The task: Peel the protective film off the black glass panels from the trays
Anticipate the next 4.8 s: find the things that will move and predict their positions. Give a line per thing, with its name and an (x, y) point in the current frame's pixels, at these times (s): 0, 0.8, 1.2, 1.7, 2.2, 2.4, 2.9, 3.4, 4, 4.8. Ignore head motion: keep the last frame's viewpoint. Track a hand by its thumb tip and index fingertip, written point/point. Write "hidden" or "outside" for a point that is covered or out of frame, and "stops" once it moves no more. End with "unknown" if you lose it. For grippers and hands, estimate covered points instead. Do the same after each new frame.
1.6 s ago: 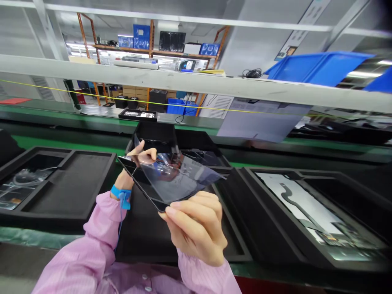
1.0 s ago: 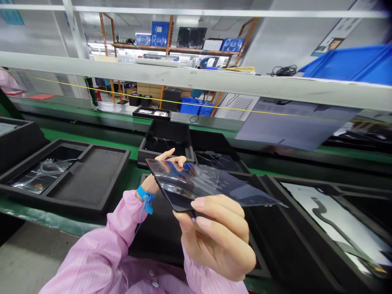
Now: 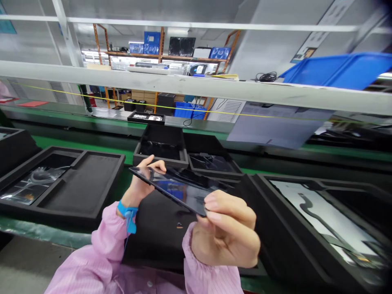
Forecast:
black glass panel: (179, 191) (162, 168) (158, 166) (134, 156) (143, 159) (147, 161) (163, 177) (164, 170) (158, 154) (132, 150)
yellow sticker sheet: (225, 77) (225, 77) (225, 77) (225, 77) (227, 45) (174, 70) (151, 141) (146, 151) (149, 149) (137, 158)
left hand: (155, 154)/(160, 170) (131, 154)/(138, 158) (133, 161)/(132, 158) (120, 158)/(115, 148) unknown
right hand: (203, 210)/(203, 214) (206, 183)/(202, 178) (202, 181)/(199, 178) (209, 98)/(205, 101) (247, 55)/(240, 62) (216, 84)/(208, 81) (165, 170)/(161, 165) (168, 164)/(161, 157) (171, 163)/(166, 165) (188, 147)/(188, 150)

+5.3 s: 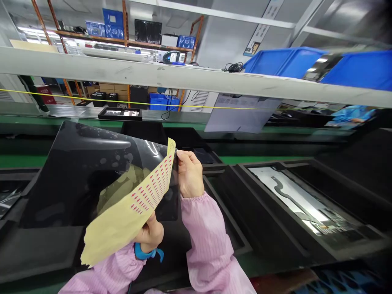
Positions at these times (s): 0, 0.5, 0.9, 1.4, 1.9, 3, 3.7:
black glass panel: (104, 176) (113, 165) (132, 162) (106, 161) (144, 172) (133, 152) (145, 154)
yellow sticker sheet: (134, 208) (122, 190) (155, 167) (192, 192) (177, 208) (177, 208) (199, 201)
left hand: (150, 205)/(144, 187) (143, 200)/(133, 189) (160, 189)/(155, 182) (132, 176)/(128, 164) (145, 170)/(135, 154) (130, 165)/(127, 158) (156, 183)/(158, 171)
right hand: (178, 151)/(182, 154) (185, 151)/(184, 147) (180, 160)/(202, 128) (195, 170)/(200, 165) (183, 165)/(182, 155) (149, 164)/(147, 159) (198, 198)/(196, 188)

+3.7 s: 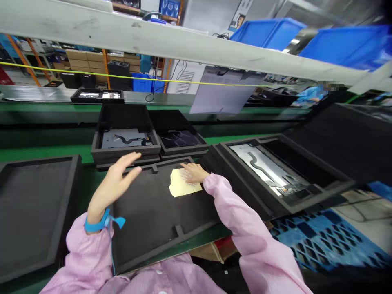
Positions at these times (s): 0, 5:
black glass panel: (265, 168) (258, 178)
left hand: (140, 169)/(142, 156) (204, 159)/(200, 156)

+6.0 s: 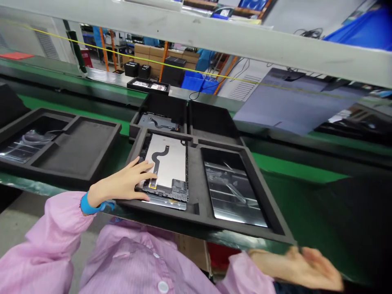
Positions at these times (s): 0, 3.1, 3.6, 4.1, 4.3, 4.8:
black glass panel: (165, 167) (163, 231) (137, 218) (144, 210) (137, 207) (131, 196)
left hand: (147, 196)/(156, 176) (133, 241)/(133, 163) (126, 211)/(130, 159) (113, 210)/(110, 159) (119, 177)/(126, 149) unknown

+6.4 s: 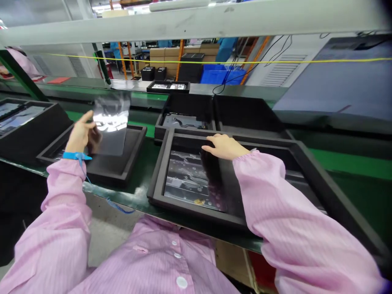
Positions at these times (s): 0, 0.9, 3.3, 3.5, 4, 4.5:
black glass panel: (109, 127) (116, 148) stops
black glass panel: (195, 178) (214, 165) (202, 230) (187, 210) (186, 205) (187, 199)
left hand: (96, 119)/(90, 110) (191, 181)/(192, 146) (176, 206)/(171, 159) (169, 187)/(171, 155) (164, 177)/(168, 151) (170, 179)/(174, 151)
right hand: (202, 147)/(203, 145) (235, 109)/(235, 113) unknown

